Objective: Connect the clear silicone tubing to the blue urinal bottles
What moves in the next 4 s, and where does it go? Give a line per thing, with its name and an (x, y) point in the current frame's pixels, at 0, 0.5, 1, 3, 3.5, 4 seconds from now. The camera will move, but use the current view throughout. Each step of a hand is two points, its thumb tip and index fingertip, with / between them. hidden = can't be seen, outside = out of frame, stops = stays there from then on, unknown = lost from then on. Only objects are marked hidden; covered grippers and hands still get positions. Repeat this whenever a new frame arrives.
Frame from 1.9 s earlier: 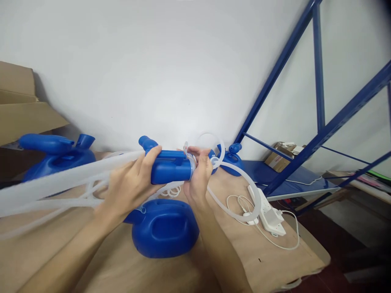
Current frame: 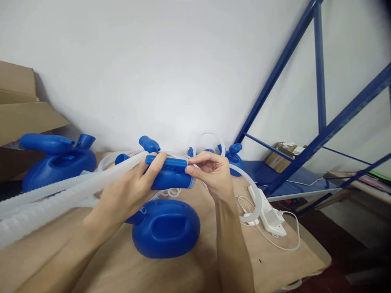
blue funnel cup with handle: (170, 177) (164, 173) (103, 128) hidden outside (271, 166)
blue urinal bottle: (166, 229) (166, 229) (166, 229) hidden (326, 153) (248, 182)
clear ribbed silicone tube: (67, 191) (44, 135) outside hidden (313, 76) (213, 155)
translucent cap with strap: (192, 178) (185, 177) (125, 107) hidden hidden (281, 173)
left hand: (161, 174)/(167, 150) (162, 180)/(155, 147) (51, 119)/(70, 107) (139, 177)/(144, 144) (152, 185)/(155, 159) (143, 174)/(140, 151)
right hand: (182, 169)/(189, 162) (177, 157)/(177, 153) (180, 241)/(170, 191) unknown

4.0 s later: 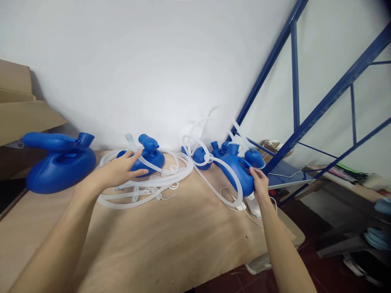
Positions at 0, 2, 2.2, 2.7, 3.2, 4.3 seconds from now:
blue funnel cup with handle: (255, 159) (230, 159) stops
blue urinal bottle: (237, 173) (222, 177) stops
clear ribbed silicone tube: (208, 151) (197, 147) stops
translucent cap with strap: (263, 164) (238, 159) stops
blue urinal bottle: (221, 153) (284, 150) (301, 179) (218, 242) (199, 224) (193, 232)
blue funnel cup with handle: (225, 146) (302, 125) (316, 147) (237, 213) (206, 198) (202, 206)
white plastic ring: hidden (174, 182) (180, 187) (173, 189) (172, 201) (164, 220)
left hand: (148, 168)/(143, 149) (170, 179)/(166, 182) (180, 195)/(179, 196) (173, 193)/(172, 194) (170, 206)/(170, 206) (163, 231)/(177, 220)
right hand: (248, 167)/(250, 169) (291, 142)/(304, 147) (308, 167)/(316, 168) (230, 232)/(231, 220) (210, 217)/(213, 211) (205, 224)/(208, 216)

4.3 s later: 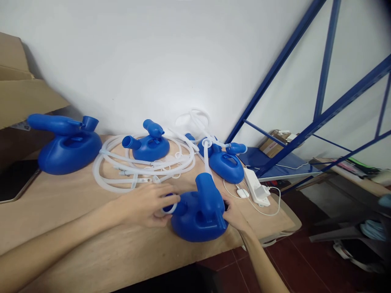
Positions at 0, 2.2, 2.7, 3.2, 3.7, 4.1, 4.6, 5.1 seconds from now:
blue urinal bottle: (198, 217) (197, 206) (190, 206) (185, 207) (185, 207) (187, 208) stops
blue funnel cup with handle: (210, 195) (202, 185) (196, 184) (194, 184) (193, 185) (192, 182) (193, 180) (201, 173)
white plastic ring: (170, 204) (158, 185) stops
translucent cap with strap: hidden hidden (170, 138) (144, 149) hidden hidden hidden hidden
right hand: (209, 210)/(212, 203) (205, 199)/(208, 197) (198, 215)/(207, 182) (187, 200)/(199, 176) (193, 198)/(198, 178) (187, 200)/(197, 174) (197, 189)/(196, 173) (206, 186)/(209, 170)

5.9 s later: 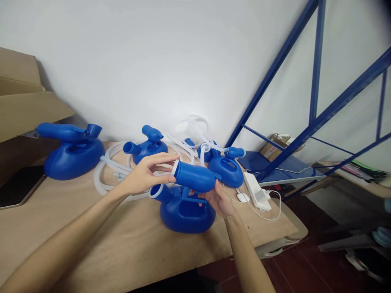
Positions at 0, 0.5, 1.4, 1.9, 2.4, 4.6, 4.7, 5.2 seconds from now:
blue funnel cup with handle: (195, 177) (195, 182) (201, 272) (189, 275) (202, 177) (188, 212) (184, 186) (184, 145)
white plastic ring: (175, 169) (174, 178) hidden hidden (197, 164) (164, 202) (166, 172) (168, 136)
translucent cap with strap: hidden hidden (152, 169) (152, 169) (154, 167) (160, 202) (163, 171) (165, 135)
left hand: (176, 180)/(181, 157) (173, 189)/(181, 165) outside/(205, 292) unknown
right hand: (214, 177)/(194, 178) (207, 188)/(212, 162) outside/(180, 270) outside/(170, 256) (193, 187)/(205, 167) (182, 227)/(185, 187) (175, 201)/(183, 169) (175, 156)/(186, 134)

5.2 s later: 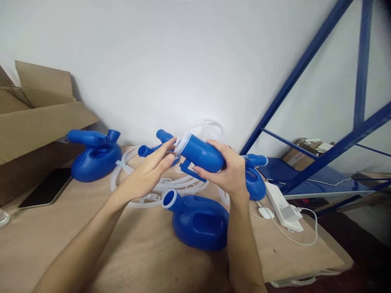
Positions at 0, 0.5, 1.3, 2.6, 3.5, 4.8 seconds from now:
blue funnel cup with handle: (202, 154) (199, 151) (195, 152) (199, 150) (186, 155) (194, 152)
white plastic ring: (185, 144) (186, 143) (181, 140) (187, 137) (168, 143) (180, 143)
translucent cap with strap: (181, 142) (182, 140) (177, 139) (183, 134) (165, 141) (177, 140)
left hand: (175, 154)/(178, 140) (178, 155)/(181, 158) (182, 159)/(179, 156) (180, 155)/(177, 152) (178, 157)/(178, 159) (186, 165)/(184, 160)
right hand: (192, 166)/(204, 142) (191, 164)/(203, 141) (187, 161)/(200, 141) (188, 159)/(207, 140) (181, 161)/(188, 148) (186, 164)/(197, 144)

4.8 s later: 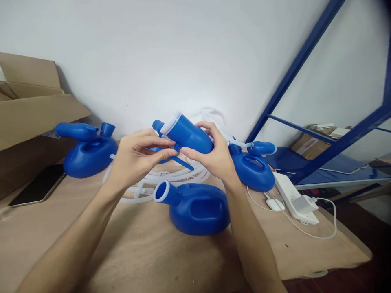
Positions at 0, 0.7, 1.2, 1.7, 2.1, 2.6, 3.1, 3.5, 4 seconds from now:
blue urinal bottle: (199, 210) (199, 210) (199, 210) (199, 210) (199, 210) (199, 210) (199, 210) (199, 210) (213, 220)
blue funnel cup with handle: (189, 136) (197, 131) (199, 129) (200, 129) (196, 130) (186, 134) (198, 135) (177, 153) (211, 189)
white plastic ring: (172, 125) (181, 117) (185, 111) (187, 110) (179, 111) (168, 118) (182, 123) (155, 148) hidden
translucent cap with strap: (170, 123) (178, 114) (182, 108) (184, 106) (177, 109) (165, 115) (179, 120) (152, 148) (208, 211)
left hand: (179, 150)/(177, 144) (175, 144)/(178, 142) (170, 143)/(175, 140) (170, 144)/(175, 136) (171, 143)/(173, 137) (169, 146)/(174, 140) (175, 146)/(166, 131) (176, 154)/(167, 141) (212, 202)/(204, 195)
right hand: (180, 149)/(193, 127) (185, 148)/(204, 119) (185, 144)/(207, 117) (184, 143)/(208, 115) (181, 143)/(205, 116) (178, 146)/(196, 123) (192, 153)/(200, 124) (184, 174)/(187, 127) (214, 204)/(209, 188)

